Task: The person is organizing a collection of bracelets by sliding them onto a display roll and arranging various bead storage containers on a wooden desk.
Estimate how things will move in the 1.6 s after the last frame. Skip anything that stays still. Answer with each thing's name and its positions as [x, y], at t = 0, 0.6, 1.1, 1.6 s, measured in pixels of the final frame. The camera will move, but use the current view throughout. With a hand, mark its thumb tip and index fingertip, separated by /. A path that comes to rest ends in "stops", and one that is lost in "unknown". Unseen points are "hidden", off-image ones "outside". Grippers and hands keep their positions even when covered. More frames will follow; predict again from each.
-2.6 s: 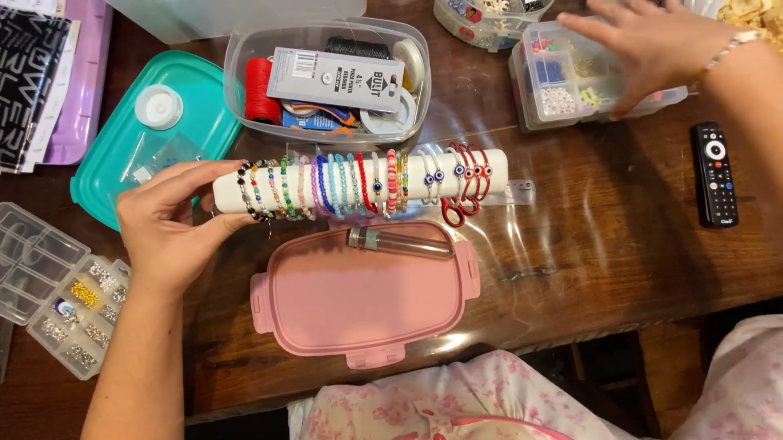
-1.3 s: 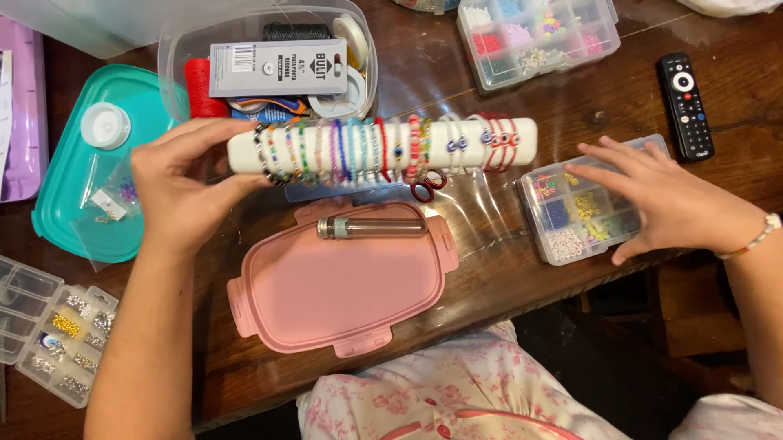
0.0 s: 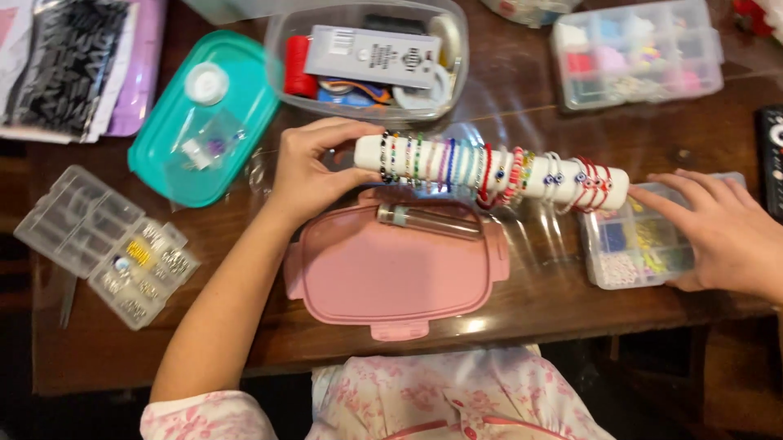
white display roll with bracelets: [492, 171] [442, 189] [420, 195] [402, 199]
clear organizer with blue, yellow and white mixed beads: [661, 235] [642, 206] [649, 204] [692, 78]
left hand: [385, 172]/[380, 133] [338, 204]/[325, 164] [323, 215]/[307, 174] [308, 218]/[295, 180]
right hand: [677, 289]/[634, 188] [671, 262]/[626, 161] [675, 260]/[628, 159] [722, 131]/[681, 11]

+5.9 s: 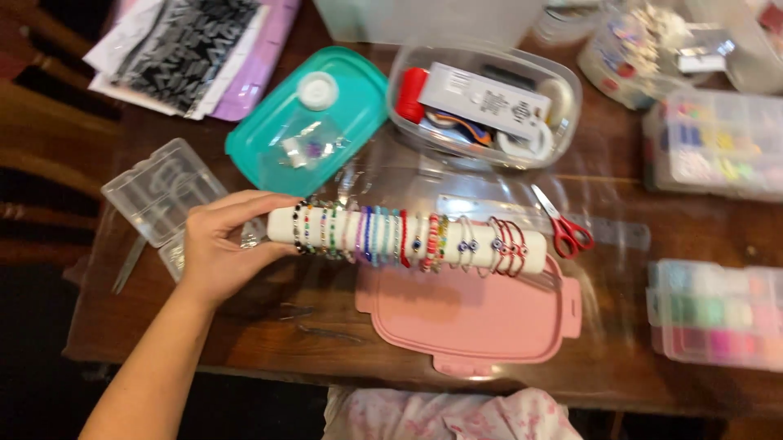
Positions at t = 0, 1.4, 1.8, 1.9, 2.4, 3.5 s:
white display roll with bracelets: [406, 238] [368, 223] [397, 238] [417, 240] [484, 262] [649, 243]
left hand: [309, 246]/[295, 204] [270, 241]/[258, 201] [307, 242]/[299, 203] [329, 237]/[327, 197] [404, 240]/[409, 195] [558, 201]/[571, 157]

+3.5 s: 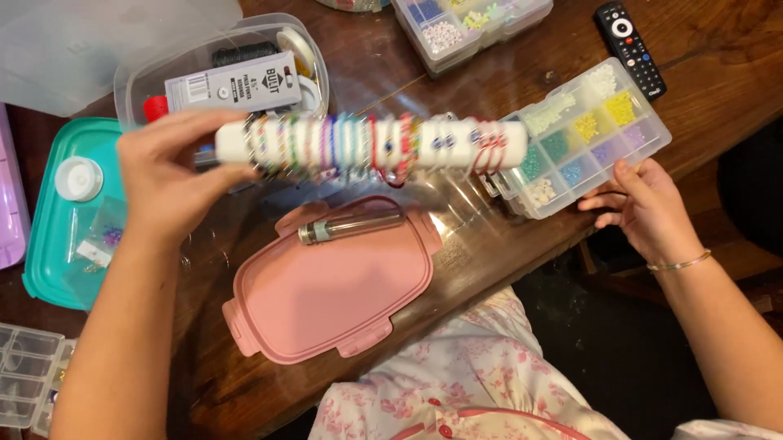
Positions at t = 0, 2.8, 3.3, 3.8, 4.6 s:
white display roll with bracelets: [372, 144] [583, 64] [627, 62] [702, 71] [691, 67]
clear organizer with blue, yellow and white mixed beads: [471, 21] [471, 21] [471, 21] outside outside
clear organizer with red and pastel beads: [477, 54] [477, 54] [477, 54] [501, 21] [502, 3]
clear organizer with yellow, teal and purple beads: [577, 137] [626, 143] stops
right hand: [616, 161]/[608, 175] [646, 134]/[684, 103] [703, 137]/[739, 105] [777, 180]/outside [780, 170]/outside

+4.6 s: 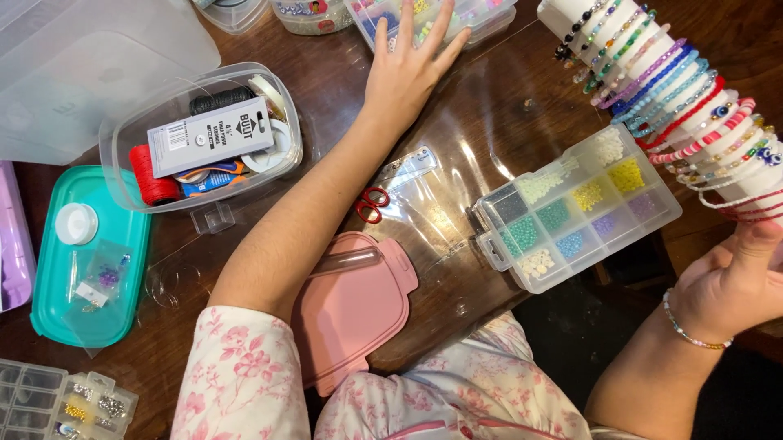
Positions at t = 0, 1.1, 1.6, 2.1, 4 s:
white display roll with bracelets: [670, 104] [629, 89] [562, 71] [521, 83] [509, 77]
clear organizer with red and pastel beads: [471, 39] hidden [430, 47] stops
right hand: [768, 220]/outside [718, 185]/[759, 144] [627, 146]/[669, 118] [553, 166]/[591, 142] [577, 162]/[635, 124]

